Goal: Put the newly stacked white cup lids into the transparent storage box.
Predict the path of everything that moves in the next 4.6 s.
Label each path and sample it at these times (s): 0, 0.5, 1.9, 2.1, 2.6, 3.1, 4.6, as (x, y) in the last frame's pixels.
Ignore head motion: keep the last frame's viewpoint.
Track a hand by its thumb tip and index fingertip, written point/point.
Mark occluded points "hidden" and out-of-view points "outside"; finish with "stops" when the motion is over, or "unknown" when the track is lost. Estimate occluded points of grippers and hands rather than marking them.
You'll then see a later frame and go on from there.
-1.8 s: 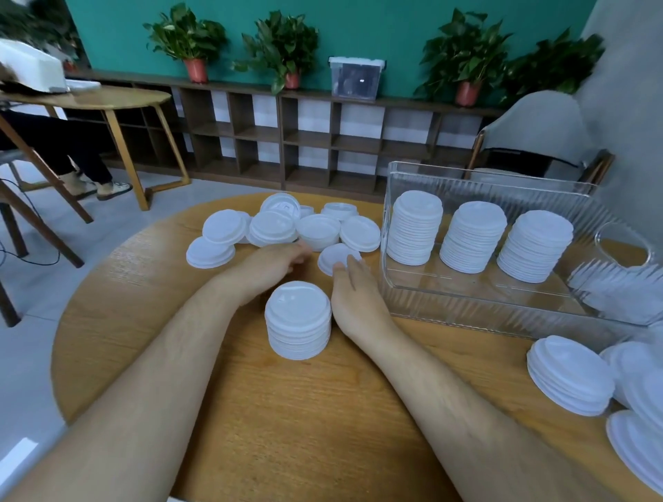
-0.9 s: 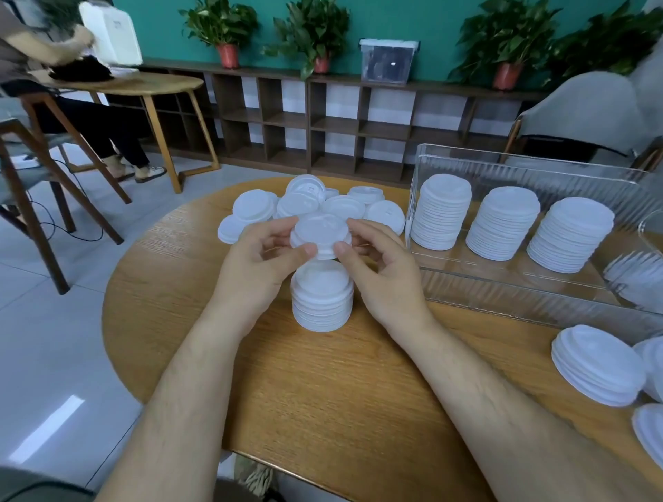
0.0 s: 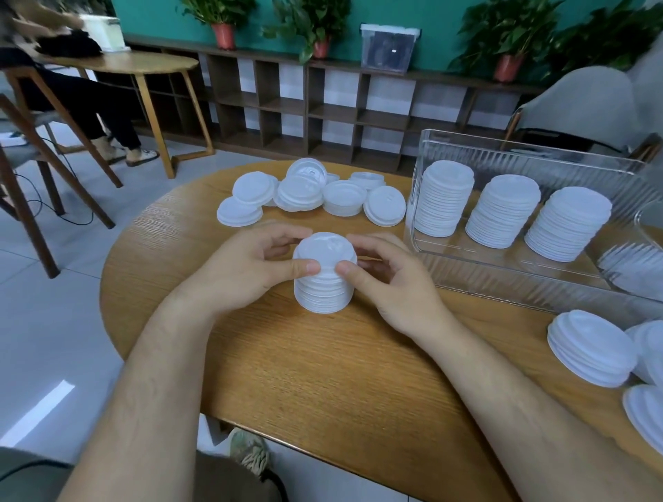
white cup lid: (324, 255) (325, 258) (333, 265) (333, 265) (333, 265) hidden hidden
white cup lid: (299, 189) (299, 189) (266, 212) (274, 225) (297, 197) (331, 241) (326, 275)
left hand: (317, 268)/(320, 236) (318, 265)/(319, 234) (262, 247)/(241, 212) (270, 256)/(252, 205) (290, 224)/(281, 178) (319, 252)/(318, 220) (308, 239)/(302, 220)
right hand: (342, 265)/(344, 239) (339, 269)/(342, 239) (259, 234)/(251, 192) (264, 247)/(258, 206) (288, 223)/(298, 183) (331, 256)/(338, 224) (345, 254)/(349, 232)

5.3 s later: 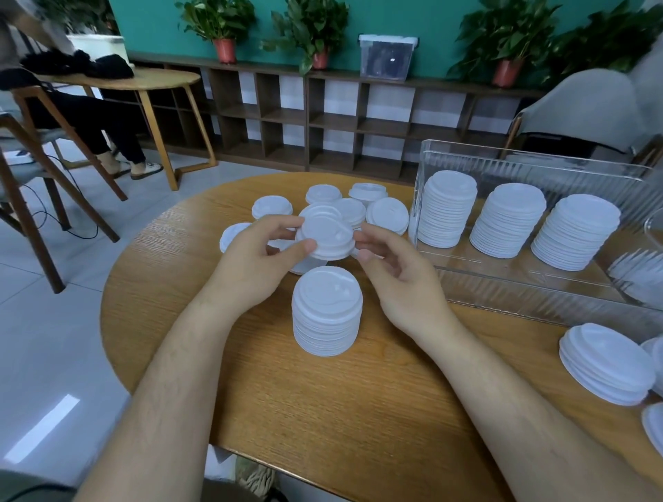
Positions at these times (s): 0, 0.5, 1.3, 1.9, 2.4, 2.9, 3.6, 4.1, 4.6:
white cup lid: (326, 236) (331, 243) (327, 287) (326, 291) (326, 291) (326, 291) (326, 291) (326, 291) hidden
white cup lid: (309, 264) (309, 264) (309, 264) (309, 264) (296, 253) (308, 210) (321, 204) (324, 251) (326, 281)
left hand: (312, 240)/(307, 219) (313, 252)/(318, 225) (311, 303)/(322, 267) (293, 246)/(293, 225) (289, 269)/(286, 257) (289, 230)/(285, 207) (310, 238)/(296, 177) (329, 282)/(318, 226) (323, 310)/(324, 259)
right hand: (361, 253)/(358, 227) (350, 263)/(358, 224) (344, 308)/(338, 264) (353, 256)/(343, 240) (333, 260)/(320, 247) (345, 243)/(345, 210) (360, 207)/(356, 198) (346, 271)/(345, 230) (340, 304)/(334, 259)

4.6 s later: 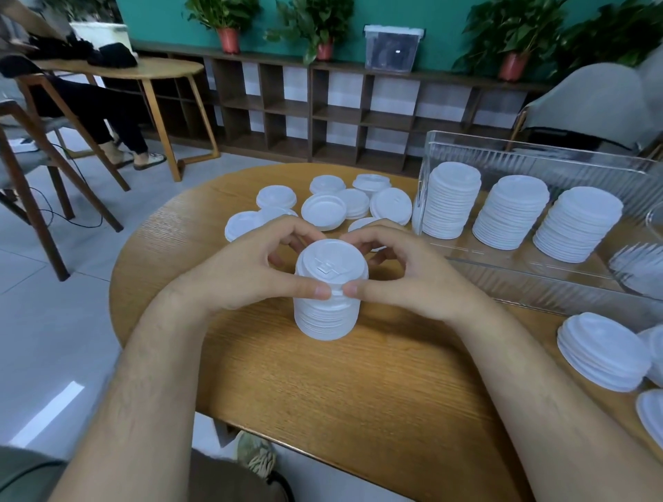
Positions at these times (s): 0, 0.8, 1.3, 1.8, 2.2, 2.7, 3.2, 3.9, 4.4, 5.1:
white cup lid: (277, 216) (277, 216) (271, 218) (272, 219) (293, 210) (327, 226) (327, 268) (331, 272) (331, 272) hidden
white cup lid: (243, 227) (243, 227) (243, 227) (246, 227) (254, 243) hidden hidden (247, 244) (253, 243) (324, 240)
left hand: (328, 293)/(329, 245) (325, 306)/(325, 257) (257, 215)/(247, 191) (263, 244)/(239, 207) (264, 239)/(248, 203) (324, 244)/(323, 199) (317, 286)/(326, 245) (264, 237)/(253, 213) (264, 255)/(256, 244) (331, 260)/(321, 219)
right hand: (344, 288)/(339, 245) (340, 299)/(333, 257) (284, 220)/(280, 196) (271, 242)/(264, 201) (287, 235)/(282, 187) (325, 264)/(330, 213) (327, 291)/(326, 259) (293, 220)/(290, 202) (268, 254)/(261, 232) (339, 253)/(341, 223)

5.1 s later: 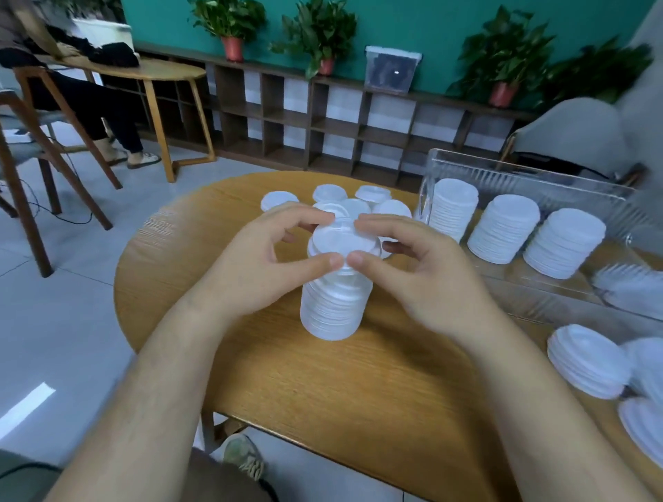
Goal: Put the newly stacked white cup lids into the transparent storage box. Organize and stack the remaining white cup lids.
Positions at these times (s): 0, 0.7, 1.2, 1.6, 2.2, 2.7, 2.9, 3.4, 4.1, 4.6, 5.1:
tall stack of white cup lids: (336, 297) (336, 297) (333, 294) (327, 290) (407, 268) (508, 208) (488, 236) (477, 254) (468, 258) (452, 255) (452, 255)
white cup lid: (345, 242) (341, 266) (338, 271) (334, 267) (422, 237) (526, 182) (499, 215) (486, 234) (474, 241) (458, 235) (458, 235)
left hand: (346, 262)/(336, 223) (338, 286)/(340, 247) (341, 300)/(330, 246) (350, 336)/(306, 250) (437, 320)/(396, 253) (538, 250)/(498, 213) (510, 276)/(498, 242) (482, 254)/(473, 229) (473, 253)/(462, 227) (426, 256)/(423, 225) (350, 289)/(344, 264)
right hand: (354, 257)/(355, 228) (351, 286)/(350, 261) (352, 286)/(347, 266) (356, 288)/(346, 266) (444, 261)/(431, 230) (537, 204)/(525, 183) (507, 230)/(496, 211) (489, 252)/(478, 230) (474, 252)/(462, 226) (481, 237)/(475, 212) (367, 288)/(365, 263)

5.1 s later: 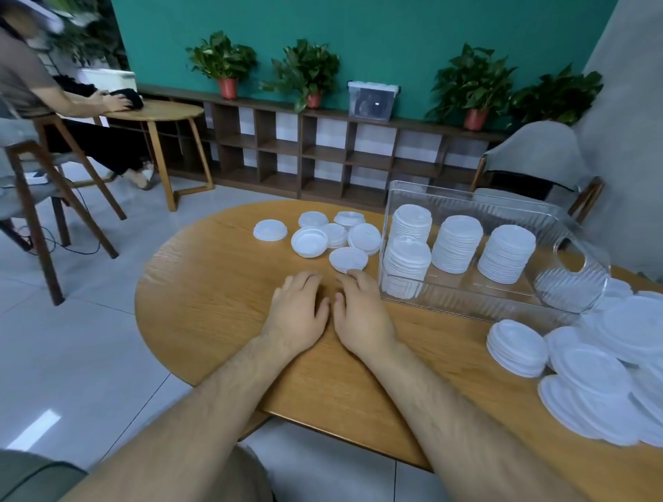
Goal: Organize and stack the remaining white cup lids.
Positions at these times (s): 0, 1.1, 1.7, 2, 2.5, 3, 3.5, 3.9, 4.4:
small bunch of white cup lids: (348, 260) (343, 259) (327, 296) (320, 306) stops
white cup lid: (310, 241) (306, 255) (291, 261) (299, 267) (291, 258) (293, 262) (295, 251) (330, 268) (326, 293)
left hand: (326, 299)/(321, 279) (303, 271)/(304, 274) (290, 276)/(292, 279) (298, 281)/(297, 284) (287, 272)/(290, 275) (289, 280)/(291, 284) (290, 269)/(292, 273) (303, 281)/(309, 285) (294, 293)/(305, 278)
right hand: (339, 297)/(338, 278) (342, 278)/(340, 275) (348, 283)/(341, 279) (347, 288)/(342, 281) (343, 287)/(337, 282) (339, 291)/(335, 283) (323, 295)/(327, 278) (316, 291)/(347, 246) (316, 311)/(337, 270)

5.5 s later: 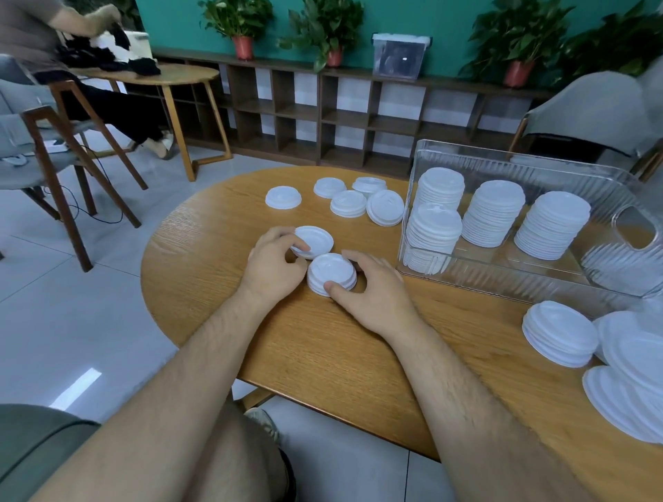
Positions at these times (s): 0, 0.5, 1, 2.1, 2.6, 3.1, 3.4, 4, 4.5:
white cup lid: (312, 241) (320, 226) (333, 261) (307, 268) (307, 268) (307, 268) hidden hidden hidden
white cup lid: (283, 198) (283, 198) (283, 198) (283, 198) (286, 195) (293, 214) (306, 244) (310, 261) (316, 268)
left hand: (301, 262)/(309, 253) (300, 235)/(304, 234) (312, 253)/(323, 241) (271, 221)/(270, 215) (298, 201)/(275, 180) (300, 225)/(285, 200) (312, 260)/(296, 228) (316, 283)/(303, 247) (308, 248)/(308, 236)
right hand: (328, 281)/(342, 249) (332, 264)/(358, 217) (320, 276)/(343, 249) (321, 225)/(316, 226) (301, 200)/(296, 191) (326, 218)/(317, 203) (324, 254)/(325, 232) (321, 268)/(321, 252) (343, 242)/(346, 231)

